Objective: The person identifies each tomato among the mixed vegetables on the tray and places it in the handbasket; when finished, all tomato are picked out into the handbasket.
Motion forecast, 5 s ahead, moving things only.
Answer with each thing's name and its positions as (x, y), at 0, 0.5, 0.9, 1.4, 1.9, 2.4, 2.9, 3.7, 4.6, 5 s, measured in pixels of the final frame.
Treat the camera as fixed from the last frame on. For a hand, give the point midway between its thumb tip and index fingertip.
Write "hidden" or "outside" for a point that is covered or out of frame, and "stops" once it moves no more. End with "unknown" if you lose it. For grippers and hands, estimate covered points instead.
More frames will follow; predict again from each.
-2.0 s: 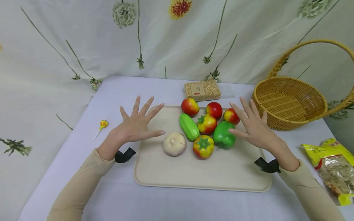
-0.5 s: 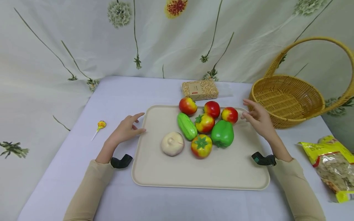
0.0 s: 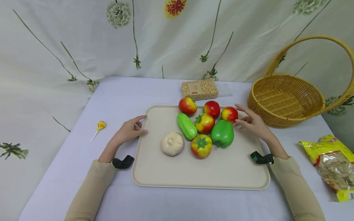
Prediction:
red and yellow tomato: (230, 115) (230, 115) (229, 115) (231, 113) (247, 104) (267, 88) (270, 86) (269, 91) stops
right hand: (229, 113) (224, 115) (223, 116) (225, 114) (242, 105) (261, 88) (263, 84) (260, 89) (266, 88) (271, 85)

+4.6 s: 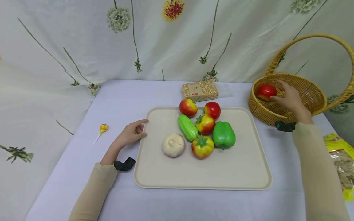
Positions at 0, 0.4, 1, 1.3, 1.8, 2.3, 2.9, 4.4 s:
red and yellow tomato: (212, 110) (212, 110) (212, 110) (212, 110) (212, 110) (212, 110) (212, 110) (227, 107)
right hand: (266, 88) (271, 85) (269, 84) (256, 89) (231, 97) (214, 105) (206, 111) (221, 109)

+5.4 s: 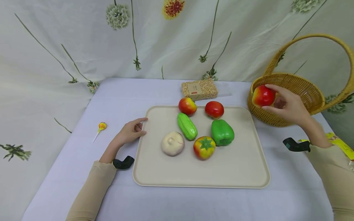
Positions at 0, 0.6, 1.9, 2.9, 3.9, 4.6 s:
red and yellow tomato: (264, 96) (274, 96) stops
right hand: (257, 99) (266, 96) (265, 95) (271, 91) (231, 101) (212, 109)

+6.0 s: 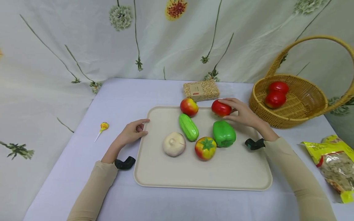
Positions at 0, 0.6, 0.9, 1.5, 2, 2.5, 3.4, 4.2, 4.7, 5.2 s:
red and yellow tomato: (221, 108) (237, 100) (247, 95) (265, 86) (268, 88) (271, 91) (269, 93) stops
right hand: (214, 110) (231, 102) (241, 97) (259, 86) (259, 88) (263, 90) (261, 93) (265, 92) (267, 92) (259, 96)

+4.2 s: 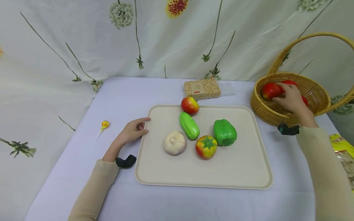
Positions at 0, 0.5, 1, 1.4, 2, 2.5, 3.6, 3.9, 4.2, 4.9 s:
red and yellow tomato: (206, 147) (206, 147) (206, 147) (206, 147) (206, 147) (206, 147) (206, 150) (208, 147) (220, 137) (258, 108)
right hand: (267, 91) (269, 90) (261, 94) (244, 104) (223, 122) (204, 142) (197, 154) (200, 152) (210, 141) (251, 110)

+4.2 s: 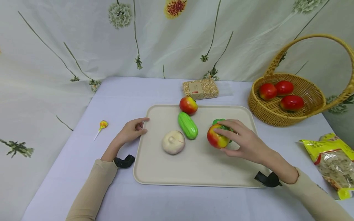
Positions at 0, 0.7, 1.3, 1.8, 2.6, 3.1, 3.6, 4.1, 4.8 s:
red and yellow tomato: (218, 136) (256, 108) (279, 100) (282, 102) stops
right hand: (208, 140) (249, 109) (271, 100) (273, 101) (273, 100) (273, 99) (273, 95) (259, 89) (232, 89)

